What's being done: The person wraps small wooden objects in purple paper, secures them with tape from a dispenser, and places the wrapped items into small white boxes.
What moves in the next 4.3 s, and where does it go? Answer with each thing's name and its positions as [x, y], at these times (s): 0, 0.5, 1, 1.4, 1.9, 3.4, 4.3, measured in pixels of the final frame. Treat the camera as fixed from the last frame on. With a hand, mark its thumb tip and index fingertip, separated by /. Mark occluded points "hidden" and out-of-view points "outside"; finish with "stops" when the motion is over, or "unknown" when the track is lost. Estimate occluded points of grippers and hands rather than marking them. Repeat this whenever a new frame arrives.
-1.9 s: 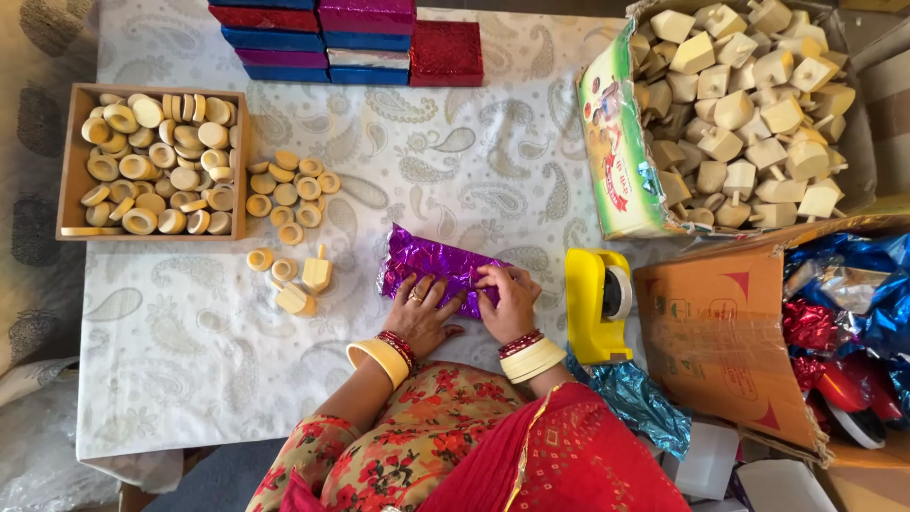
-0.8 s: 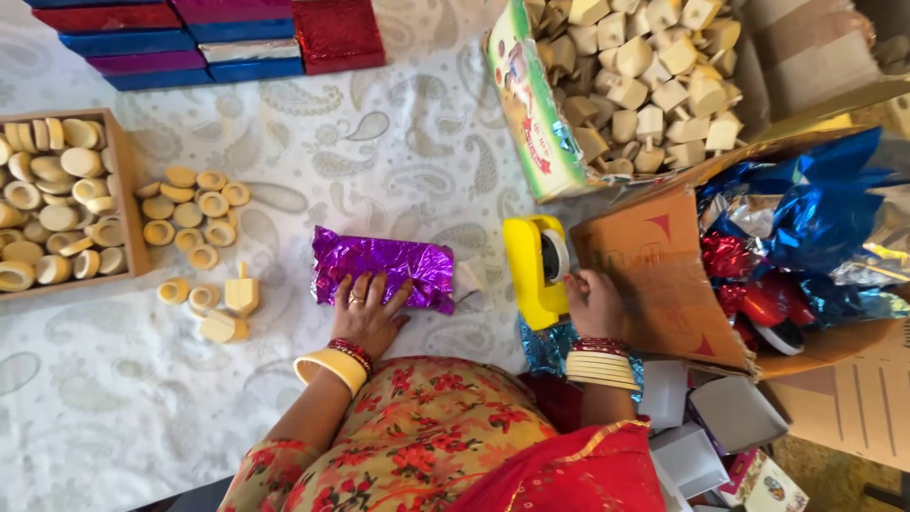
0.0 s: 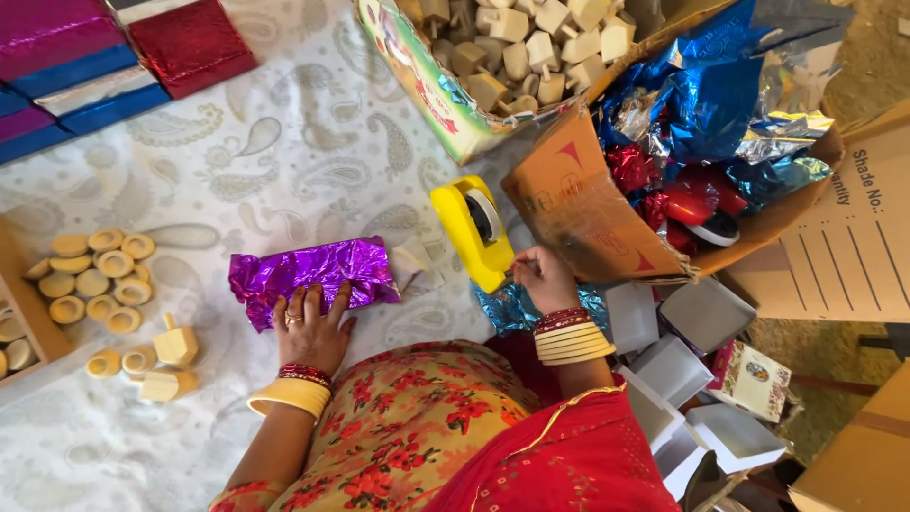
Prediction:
small box wrapped in purple foil: [314, 280] [311, 281] [313, 287] [300, 290] [297, 282] [319, 307] [332, 327]
piece of clear tape: hidden [523, 277] [484, 305] hidden hidden hidden hidden
left hand: [352, 320]/[345, 284] [349, 320]/[345, 281] [363, 332]/[352, 284] [371, 338]/[355, 293] [375, 336]/[356, 291] [283, 321]/[273, 322] [298, 336]/[278, 316]
right hand: [515, 266]/[517, 262] [515, 282]/[527, 268] [478, 317]/[485, 301] [328, 296]/[302, 275] [324, 291]/[287, 265] [326, 296]/[333, 269] [337, 324]/[321, 292]

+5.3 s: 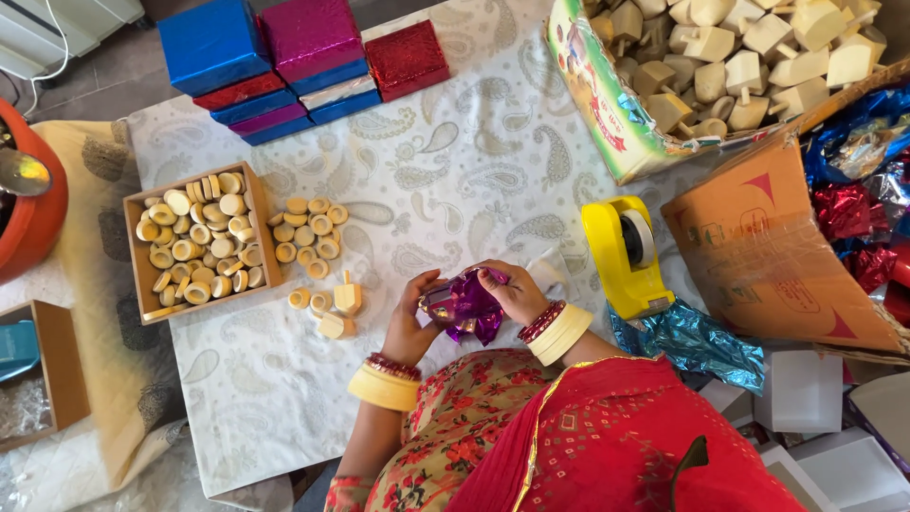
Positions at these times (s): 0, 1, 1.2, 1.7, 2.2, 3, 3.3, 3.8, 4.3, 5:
left hand: [454, 322]/[437, 274] [461, 296]/[456, 285] [450, 287]/[448, 278] [449, 310]/[428, 267] [460, 287]/[457, 278] [458, 282]/[454, 278] [460, 280]/[456, 274] [463, 281]/[453, 251] [423, 258]/[420, 249] [457, 299]/[456, 280]
right hand: [477, 275]/[465, 277] [465, 310]/[481, 250] [469, 298]/[473, 259] [470, 294]/[477, 252] [504, 283]/[496, 242] [528, 230]/[514, 220] [488, 270]/[471, 248] [473, 293]/[464, 266] [476, 295]/[468, 278] [472, 297]/[470, 284]

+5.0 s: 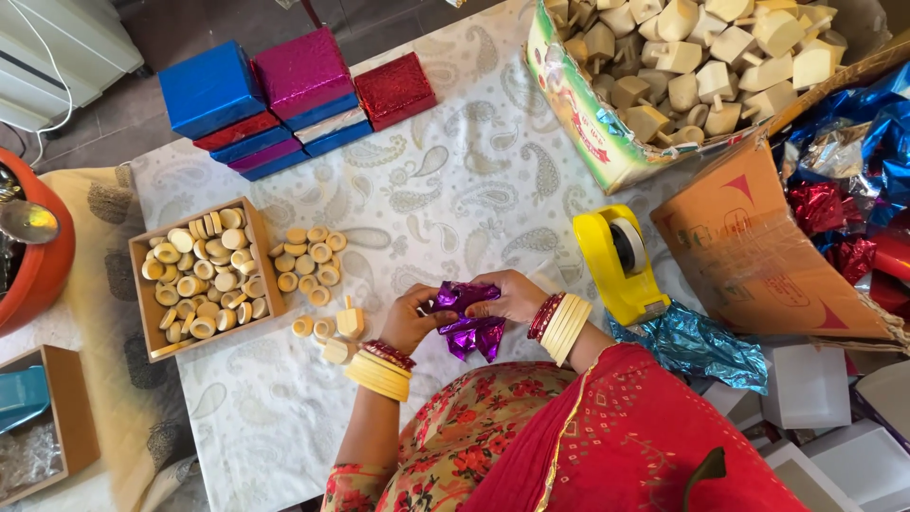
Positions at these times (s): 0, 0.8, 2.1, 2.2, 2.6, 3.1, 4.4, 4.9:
left hand: [454, 316]/[452, 297] [470, 326]/[454, 285] [456, 308]/[451, 293] [455, 311]/[451, 296] [455, 315]/[452, 305] [461, 327]/[454, 301] [460, 318]/[439, 291] [461, 308]/[435, 291]
right hand: [467, 313]/[466, 301] [471, 315]/[471, 293] [483, 307]/[470, 286] [476, 314]/[471, 293] [468, 316]/[458, 299] [472, 311]/[469, 305] [474, 305]/[477, 264] [518, 287]/[517, 255]

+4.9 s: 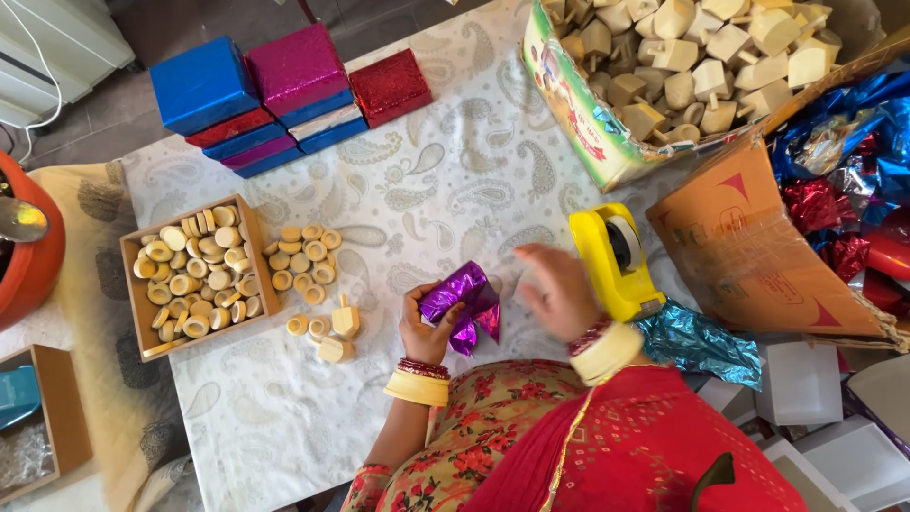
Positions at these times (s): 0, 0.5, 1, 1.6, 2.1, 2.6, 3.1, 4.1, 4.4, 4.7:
small box wrapped in purple foil: [459, 302] [425, 276] [431, 272] [430, 272] [446, 286] [473, 286] [477, 291] [481, 295] [469, 306] [474, 315]
piece of clear tape: hidden hidden [658, 299] [669, 315] [665, 298] hidden hidden hidden hidden hidden
left hand: [461, 304]/[434, 288] [418, 275]/[389, 267] [422, 274]/[395, 263] [418, 273]/[393, 263] [429, 284]/[405, 274] [461, 291]/[441, 274] [464, 298]/[443, 283] [463, 316]/[445, 290] [471, 323]/[453, 291] [477, 329]/[461, 299]
right hand: [519, 281]/[518, 250] [648, 276]/[655, 281] [655, 286]/[661, 285] [657, 325]/[684, 303] [674, 293]/[714, 264] [478, 287]/[493, 241] [479, 285]/[524, 222] [503, 308]/[513, 247] [499, 300]/[494, 281] [495, 293]/[497, 286]

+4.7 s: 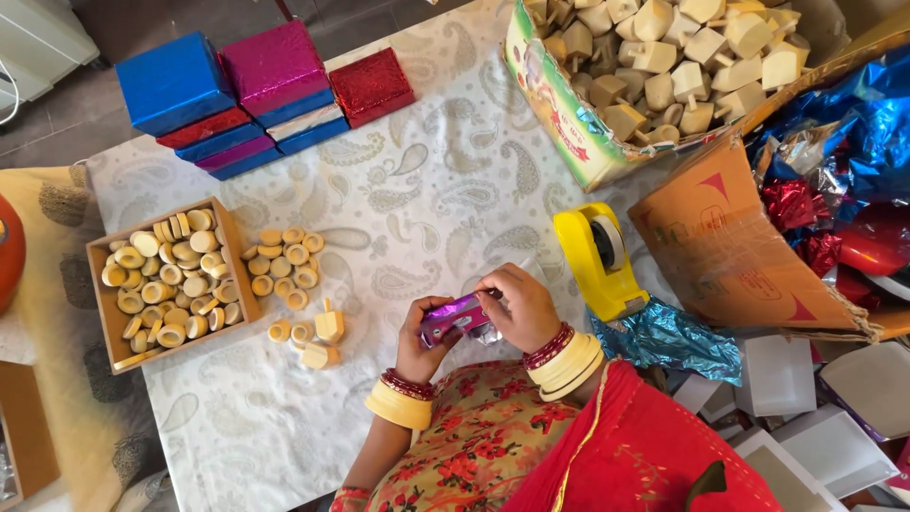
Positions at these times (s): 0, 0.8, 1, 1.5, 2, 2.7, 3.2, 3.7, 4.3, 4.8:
left hand: [461, 333]/[445, 302] [455, 317]/[445, 299] [455, 335]/[445, 287] [457, 334]/[458, 328] [450, 317]/[446, 309] [455, 328]/[451, 320] [451, 315]/[441, 307] [448, 297]/[435, 290] [471, 324]/[433, 290] [458, 319]/[434, 301]
right hand: [479, 296]/[481, 289] [468, 336]/[463, 265] [485, 332]/[471, 262] [482, 318]/[463, 278] [477, 326]/[465, 290] [483, 313]/[470, 292] [492, 323]/[474, 322] [478, 319]/[469, 311] [464, 302]/[466, 285] [487, 281]/[478, 270]

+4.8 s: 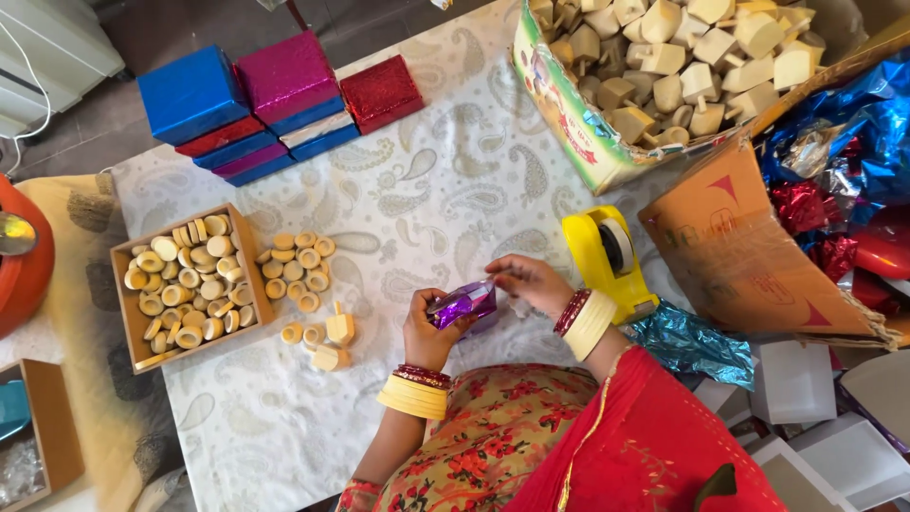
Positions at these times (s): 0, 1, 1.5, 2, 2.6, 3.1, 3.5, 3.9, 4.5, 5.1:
left hand: [468, 315]/[446, 297] [401, 285]/[399, 277] [469, 297]/[478, 284] [421, 285]/[422, 274] [454, 322]/[451, 307] [452, 328]/[451, 312] [451, 335]/[449, 316] [452, 336]/[445, 308] [445, 325]/[445, 308] [445, 323]/[445, 312]
right hand: [498, 278]/[490, 268] [481, 315]/[471, 297] [483, 316]/[469, 296] [481, 317]/[468, 298] [479, 320]/[465, 299] [484, 319]/[470, 305] [479, 317]/[473, 308] [480, 330]/[476, 323] [481, 328]/[466, 270] [483, 316]/[469, 301]

